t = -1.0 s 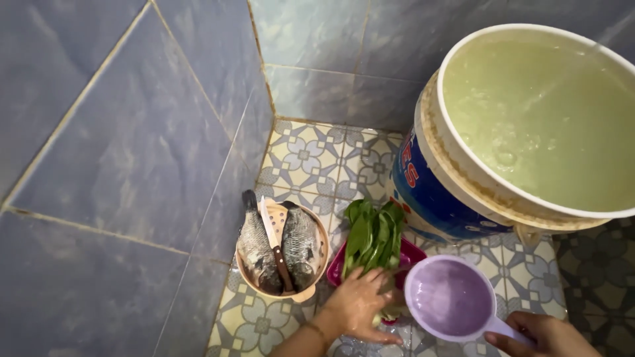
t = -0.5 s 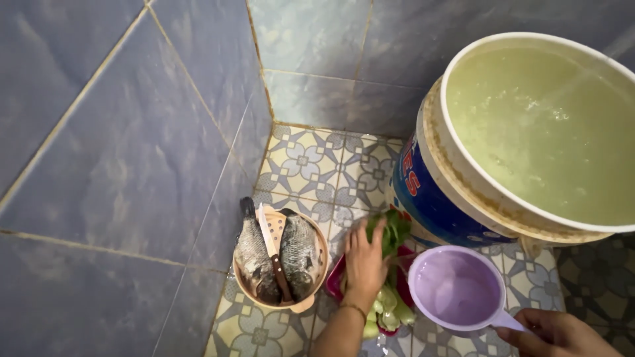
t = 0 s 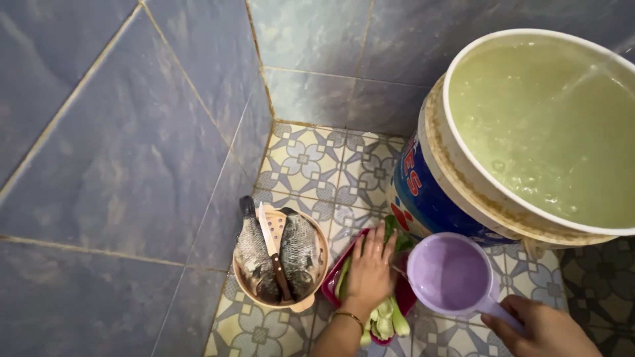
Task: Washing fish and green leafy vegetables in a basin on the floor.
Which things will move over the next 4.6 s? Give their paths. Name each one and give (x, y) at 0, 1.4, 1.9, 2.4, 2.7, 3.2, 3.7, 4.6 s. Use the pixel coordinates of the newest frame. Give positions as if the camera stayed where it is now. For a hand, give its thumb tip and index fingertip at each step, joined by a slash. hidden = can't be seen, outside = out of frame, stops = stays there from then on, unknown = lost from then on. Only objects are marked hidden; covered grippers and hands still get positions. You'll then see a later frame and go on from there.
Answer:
purple plastic water dipper: (451, 275) (601, 146) outside stops
bunch of green leafy vegetables: (381, 281) (375, 264) (374, 257) (372, 256) (374, 264) (379, 288) (376, 287) (373, 279)
left hand: (394, 269)/(393, 232) (388, 282)/(341, 252) (387, 291)/(349, 253) (382, 291)/(347, 247) (387, 281)/(350, 259) (382, 294)/(394, 289) (388, 307)/(389, 287) (375, 273)/(347, 265)
right hand: (490, 323)/(503, 331) (609, 246)/(594, 257) (362, 261)/(368, 263) (366, 260)/(364, 263) (389, 264)/(378, 276) (391, 273)/(395, 283) (386, 273)/(378, 259) (381, 280)/(379, 256)

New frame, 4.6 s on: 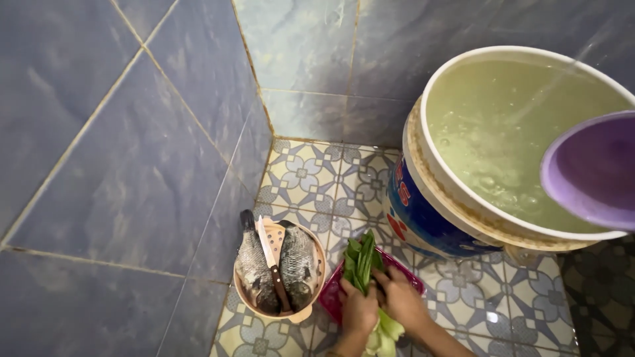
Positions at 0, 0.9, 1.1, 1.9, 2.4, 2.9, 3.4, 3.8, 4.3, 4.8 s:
bunch of green leafy vegetables: (370, 290) (392, 291) (396, 293) (406, 284) (397, 306) (410, 295) (365, 312) (295, 295) (286, 283) (286, 283)
magenta plastic basin: (371, 293) (405, 284) (421, 276) (446, 282) (414, 289) (398, 282) (361, 313) (287, 293) (279, 280) (279, 280)
single loose green leaf with pale stalk: hidden hidden hidden hidden hidden hidden hidden hidden (282, 345) outside
left hand: (373, 283)/(345, 276) (409, 288)/(386, 269) (418, 292)/(424, 287) (423, 247)/(459, 235) (405, 248)/(431, 240) (419, 263)/(351, 259) (316, 315)/(295, 291) (246, 299)/(242, 297) (258, 312)/(252, 306) outside
right hand: (377, 291)/(375, 267) (427, 315)/(425, 309) (430, 330)/(436, 317) (452, 354)/(519, 304) (416, 349)/(443, 265) (457, 290)/(443, 284) (415, 295)/(399, 299) (327, 263)/(320, 270) (327, 246)/(320, 247) (396, 263)/(382, 263)

